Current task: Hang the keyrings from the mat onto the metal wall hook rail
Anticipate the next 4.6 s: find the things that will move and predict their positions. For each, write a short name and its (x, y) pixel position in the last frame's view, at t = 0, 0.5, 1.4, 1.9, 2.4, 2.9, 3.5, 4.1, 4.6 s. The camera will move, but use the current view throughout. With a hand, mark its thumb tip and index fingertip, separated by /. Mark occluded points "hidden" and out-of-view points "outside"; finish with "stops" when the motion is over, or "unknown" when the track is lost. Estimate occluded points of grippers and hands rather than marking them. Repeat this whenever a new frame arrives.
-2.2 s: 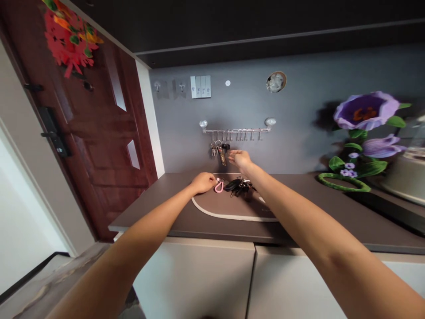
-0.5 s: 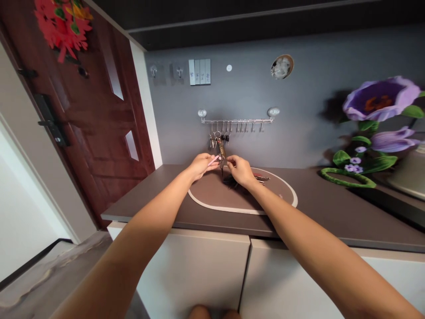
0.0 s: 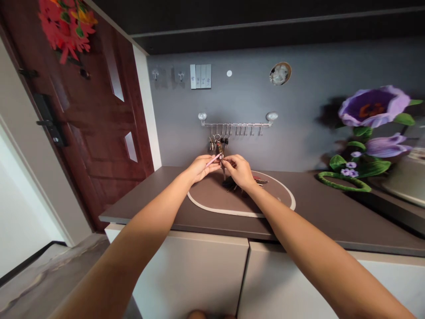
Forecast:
keyring with pink loop strap: (216, 160) (217, 160) (216, 169) (218, 170) (219, 168) (228, 150) (227, 142) (227, 147) (227, 148)
left hand: (216, 158)/(219, 157) (215, 158)/(218, 157) (218, 156)/(219, 156) (220, 156)/(220, 156) (223, 157)/(224, 155) (221, 163)/(224, 165) (221, 166)/(224, 169) stops
right hand: (225, 161)/(223, 161) (230, 157)/(227, 158) (230, 156)/(229, 161) (224, 158)/(224, 160) (227, 157)/(227, 160) (237, 142)/(236, 140) (234, 134)/(234, 134) (235, 139)/(234, 139) (234, 143)/(233, 141)

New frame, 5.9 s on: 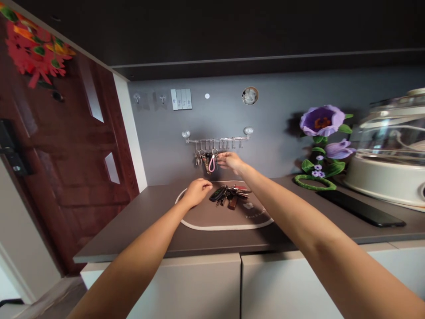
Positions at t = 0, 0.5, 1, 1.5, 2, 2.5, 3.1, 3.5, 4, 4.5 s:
keyring with black round fob and silver tag: hidden hidden hidden hidden hidden (223, 193) (215, 190) (207, 189) (202, 187) (195, 188)
left hand: (211, 186)/(213, 187) (214, 185)/(215, 185) (222, 186)/(222, 183) (225, 190)/(228, 183) (220, 193)/(227, 193) (222, 200)/(226, 202) (213, 194)/(212, 195) (207, 186)/(206, 188) (200, 179)/(200, 182) (190, 174)/(193, 174)
right hand: (219, 158)/(218, 156) (224, 169)/(224, 167) (230, 178)/(230, 176) (229, 175)/(228, 174) (228, 176)/(227, 175) (230, 178)/(229, 176) (229, 179)/(229, 177) (227, 179)/(227, 179) (223, 182)/(223, 182) (223, 184)/(222, 185)

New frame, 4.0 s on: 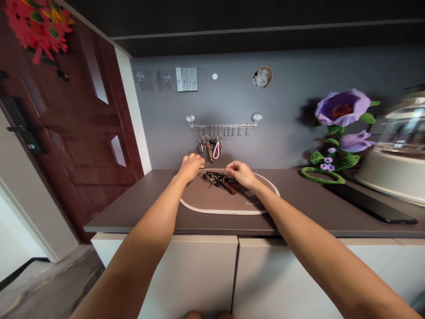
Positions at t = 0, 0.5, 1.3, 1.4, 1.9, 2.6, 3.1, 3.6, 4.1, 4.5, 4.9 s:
small keyring with silver key: hidden hidden hidden hidden hidden (223, 171) (228, 156) (227, 140) (226, 140) (225, 143) hidden
keyring with black round fob and silver tag: (205, 173) (198, 173) (199, 166) (199, 165) (197, 160) (203, 157) (205, 156) (207, 156) (206, 156) stops
left hand: (203, 165)/(203, 168) (194, 159)/(197, 160) (194, 149)/(194, 151) (194, 148)/(194, 150) (195, 145)/(194, 148) (203, 147)/(201, 150) (206, 146)/(204, 149) (206, 147)/(206, 148) (205, 147)/(205, 147) (204, 146)/(204, 147) (201, 144)/(202, 145)
right hand: (227, 169)/(226, 170) (226, 171)/(225, 172) (221, 176)/(219, 175) (221, 176)/(220, 175) (221, 176)/(221, 177) (220, 167)/(222, 169) (228, 146)/(230, 150) (231, 132)/(229, 135) (229, 132)/(228, 134) (229, 137)/(228, 139) (220, 144)/(221, 147)

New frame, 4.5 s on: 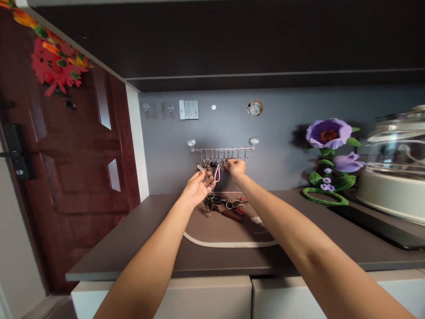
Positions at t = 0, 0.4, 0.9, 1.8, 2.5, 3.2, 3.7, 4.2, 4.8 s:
keyring with black round fob and silver tag: (207, 181) (206, 184) (206, 184) (220, 185) (233, 179) (233, 167) (232, 168) stops
left hand: (205, 170)/(205, 171) (202, 169)/(203, 170) (200, 169)/(201, 170) (206, 175)/(207, 176) (223, 186)/(222, 189) (218, 184)/(218, 187) (215, 183)/(215, 186) (211, 181)/(211, 184) (214, 184)/(213, 186)
right hand: (228, 160)/(228, 162) (221, 168)/(222, 171) (212, 185)/(211, 187) (223, 175)/(223, 177) (235, 167)/(235, 171) (233, 151)/(235, 157) (232, 155)/(234, 159) (233, 159)/(233, 162) (232, 166)/(232, 166)

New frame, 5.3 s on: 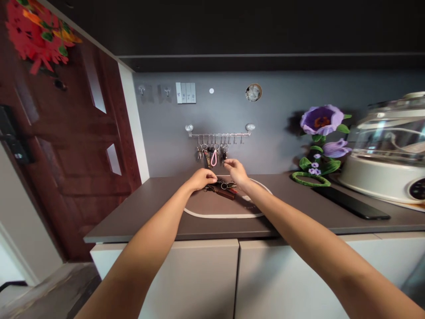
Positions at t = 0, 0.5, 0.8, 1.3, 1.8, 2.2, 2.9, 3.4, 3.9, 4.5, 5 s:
keyring with brown leather strap: (223, 192) (222, 193) (221, 192) (217, 184) (212, 177) (212, 173) (213, 175) (216, 178) (221, 178) stops
left hand: (217, 181)/(218, 181) (212, 191)/(215, 191) (212, 187)/(213, 189) (214, 175)/(213, 176) (209, 164)/(209, 166) (208, 162)/(210, 163) (210, 166)/(213, 165) (213, 170)/(214, 169) (221, 170)/(220, 169) (218, 171)/(218, 167) (221, 171)/(221, 171)
right hand: (225, 164)/(225, 161) (225, 175)/(222, 173) (225, 175)/(222, 173) (224, 173)/(221, 172) (223, 172)/(220, 170) (218, 175)/(213, 173) (217, 177)/(213, 175) (219, 175)/(216, 175) (221, 173)/(219, 173) (224, 170)/(217, 168) (224, 168)/(220, 166)

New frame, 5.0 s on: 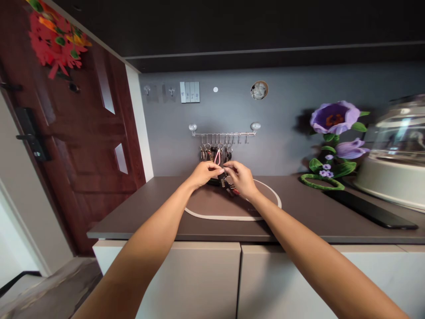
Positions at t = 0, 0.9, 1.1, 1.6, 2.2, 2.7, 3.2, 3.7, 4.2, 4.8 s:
keyring with brown leather strap: (223, 175) (225, 173) (226, 172) (237, 154) (235, 153) (234, 155) stops
left hand: (224, 171)/(224, 171) (222, 165)/(222, 166) (222, 166)/(222, 166) (220, 171)/(222, 174) (219, 171)/(220, 175) (217, 171)/(218, 175) (214, 171)/(215, 175) (214, 176)/(216, 176) (216, 186)/(221, 178) (217, 183)/(220, 180)
right hand: (227, 168)/(223, 166) (227, 165)/(227, 168) (229, 160)/(230, 164) (239, 144)/(238, 146) (237, 143)/(237, 143) (236, 146)/(236, 148) (237, 148)/(237, 150) (238, 160)/(237, 157) (234, 173)/(232, 171) (232, 174)/(229, 172)

